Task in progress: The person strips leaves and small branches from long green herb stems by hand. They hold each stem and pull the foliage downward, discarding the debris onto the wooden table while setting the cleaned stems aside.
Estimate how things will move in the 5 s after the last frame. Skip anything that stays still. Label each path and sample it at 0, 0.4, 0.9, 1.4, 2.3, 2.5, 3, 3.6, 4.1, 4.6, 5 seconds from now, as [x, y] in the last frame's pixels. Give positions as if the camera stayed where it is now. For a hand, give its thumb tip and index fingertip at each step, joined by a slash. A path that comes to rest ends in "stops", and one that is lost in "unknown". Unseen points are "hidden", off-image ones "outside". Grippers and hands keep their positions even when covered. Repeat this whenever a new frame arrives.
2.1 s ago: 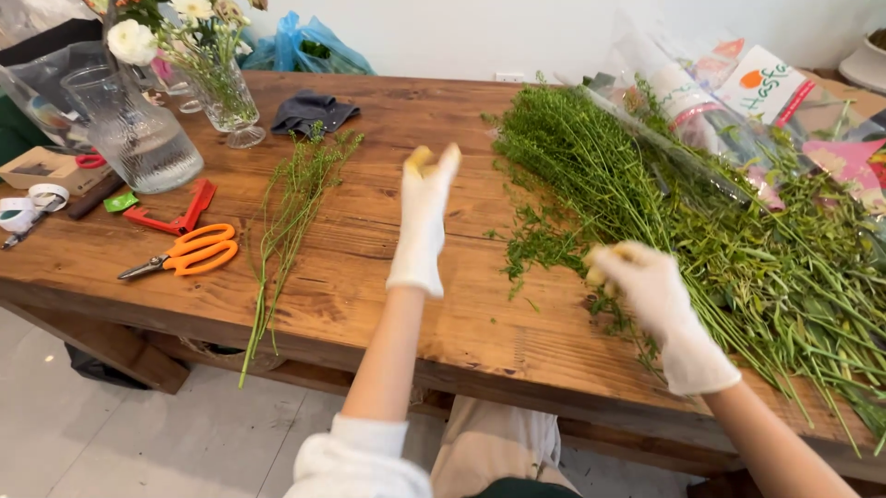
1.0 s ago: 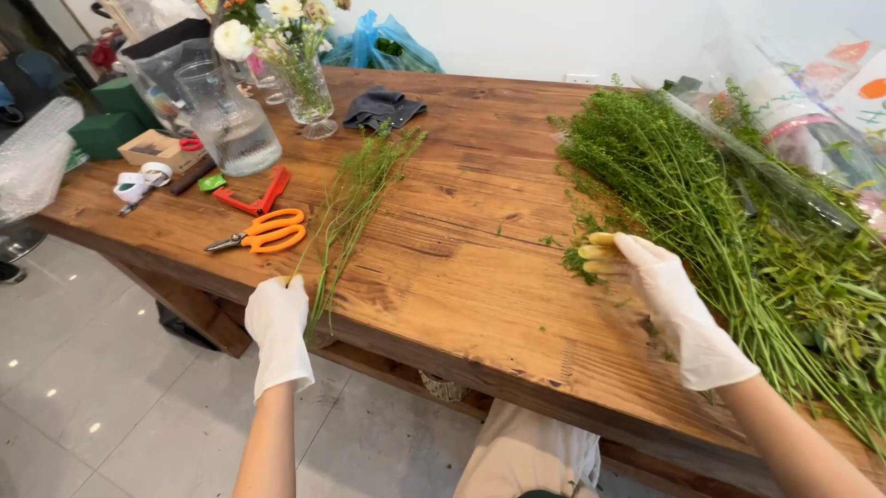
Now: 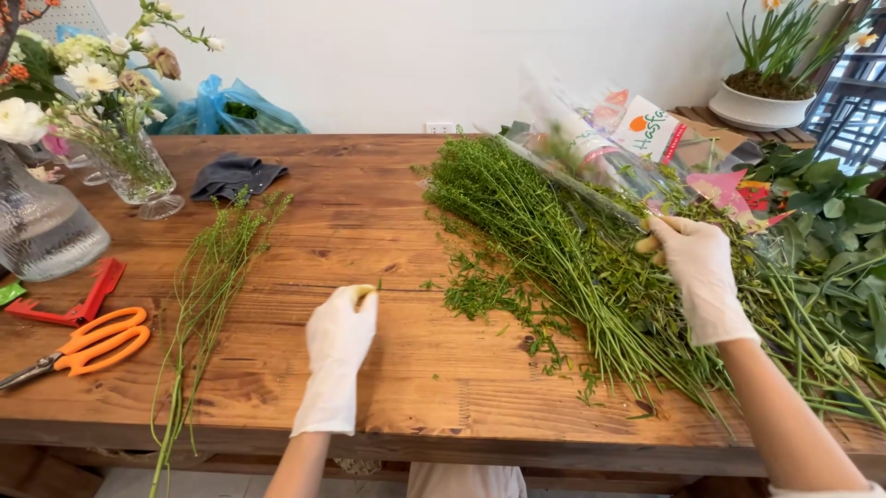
long branching green herb stem: [630, 208] [516, 239] [425, 249] [420, 269] [436, 290] [432, 292] [425, 294] [411, 304] [412, 292] [438, 260] [428, 267]
left hand: [371, 295]/[372, 292] [427, 237]/[428, 233] [425, 230]/[427, 237] [404, 241]/[393, 253] [401, 245]/[401, 237] [380, 244]/[378, 235] [384, 247]/[393, 251] [393, 237]/[401, 246] [361, 228]/[372, 244] [363, 259]/[366, 268] [381, 258]/[382, 259]
right hand: [646, 226]/[642, 222] [559, 274]/[560, 255] [490, 298]/[491, 276] [490, 300]/[484, 305] [525, 347]/[515, 352] [528, 353]/[519, 365] [476, 321]/[487, 294] [389, 261]/[392, 275] [428, 281]/[429, 293] [462, 251]/[452, 264] [468, 281]/[467, 268]

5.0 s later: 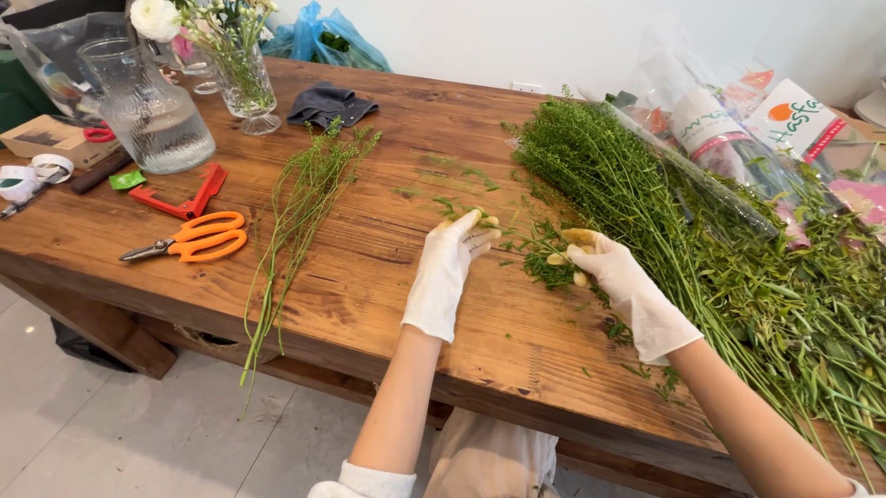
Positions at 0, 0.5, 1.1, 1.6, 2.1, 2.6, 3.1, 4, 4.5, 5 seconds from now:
long branching green herb stem: [523, 228] [518, 245] [517, 241] [519, 243] [510, 241] [555, 220] [538, 226] [520, 231] [551, 218] [524, 233]
left hand: [477, 210]/[476, 211] [496, 210]/[496, 195] [512, 199]/[507, 193] [522, 199]/[517, 205] [482, 181]/[493, 193] [419, 193]/[429, 202] [482, 171]/[482, 173] [473, 158]/[483, 164] [461, 175]/[444, 185] [498, 186]/[487, 187]
right hand: [565, 251]/[563, 237] [553, 241]/[558, 215] [506, 201]/[504, 206] [505, 213]/[505, 218] [520, 248]/[519, 247] [570, 229]/[566, 228] [567, 251]/[573, 236] [536, 257]/[532, 252] [567, 237]/[561, 237] [579, 216]/[578, 204]

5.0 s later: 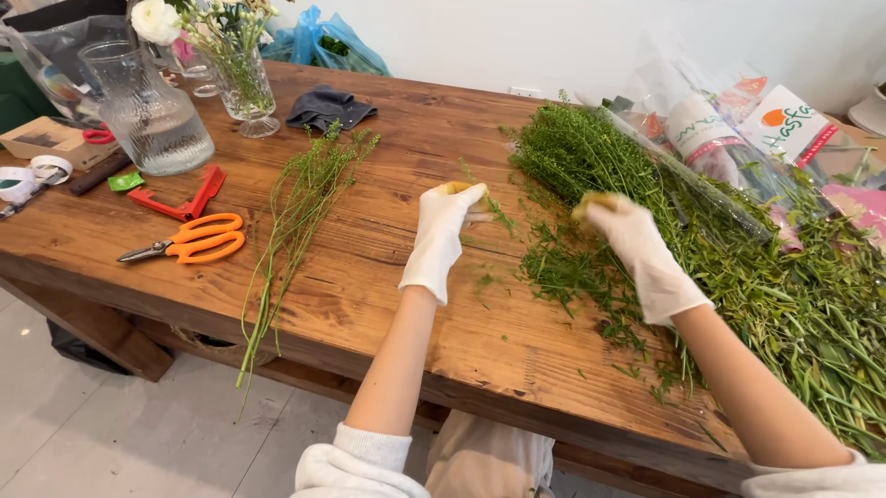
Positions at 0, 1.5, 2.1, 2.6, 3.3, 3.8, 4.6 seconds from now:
long branching green herb stem: [519, 232] [534, 224] [518, 216] [525, 216] [543, 232] [577, 225] [574, 212]
left hand: [494, 186]/[483, 187] [472, 185]/[480, 194] [514, 172]/[501, 174] [489, 173]/[488, 179] [486, 150]/[490, 155] [527, 162]/[515, 160] [537, 202]/[533, 206]
right hand: [572, 215]/[572, 204] [566, 217]/[563, 216] [502, 202]/[506, 200] [533, 235]/[539, 231] [548, 308]/[572, 249] [584, 261]/[589, 254] [592, 262]/[589, 255]

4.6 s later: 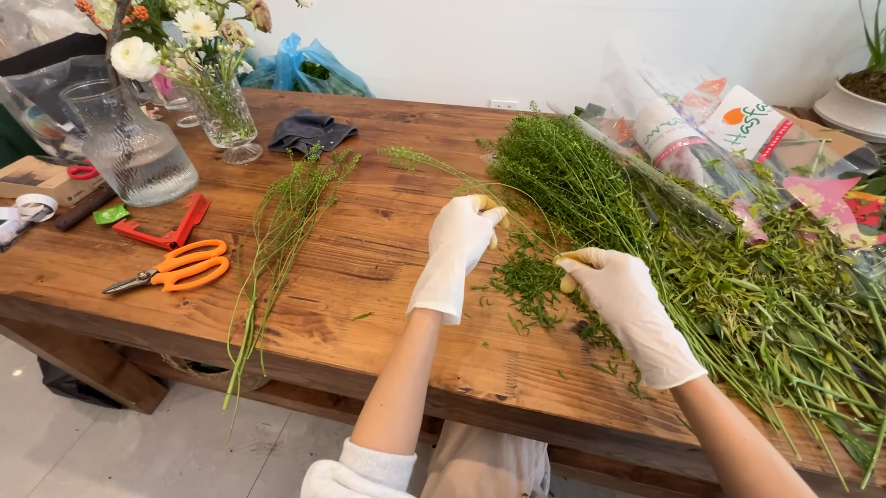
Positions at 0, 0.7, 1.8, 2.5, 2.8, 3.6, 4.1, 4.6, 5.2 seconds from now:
long branching green herb stem: [540, 219] [580, 211] [418, 203] [266, 237] [266, 236] [266, 236] hidden hidden hidden
long leafy green herb stem: hidden hidden hidden hidden hidden [675, 177] [583, 167] [491, 257] [505, 280]
left hand: [505, 211]/[503, 215] [449, 244]/[413, 234] [398, 273]/[395, 288] [261, 294]/[234, 291] [402, 261]/[374, 239] [411, 259]/[397, 246] [491, 189]/[495, 193] [426, 168]/[445, 169] [479, 179]/[485, 181]
right hand: [562, 266]/[559, 259] [586, 235]/[583, 235] [473, 276]/[461, 260] [475, 300]/[472, 280] [609, 259]/[606, 246] [686, 214]/[687, 215] [605, 236]/[600, 240] [544, 310]/[540, 320] [453, 196]/[455, 194]

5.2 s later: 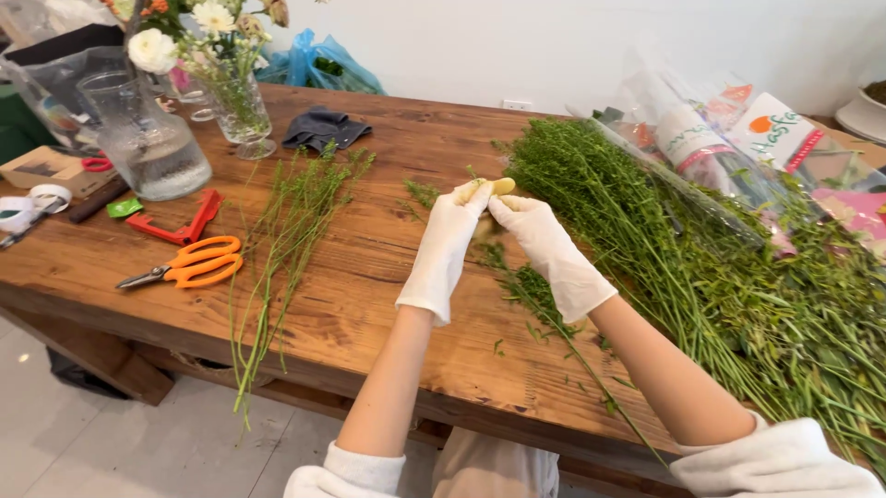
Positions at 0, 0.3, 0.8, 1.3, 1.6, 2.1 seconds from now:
long leafy green herb stem: [526, 288] [500, 263] [551, 242] [538, 250] [526, 269] [507, 258]
left hand: [504, 185]/[509, 186] [445, 169]/[465, 186] [444, 203]/[439, 211] [481, 185]/[484, 178] [466, 166]/[474, 164] [479, 179]/[489, 178]
right hand: [475, 201]/[476, 198] [491, 242]/[491, 249] [580, 256]/[560, 255] [581, 286]/[574, 269] [570, 277]/[588, 236] [478, 196]/[477, 224]

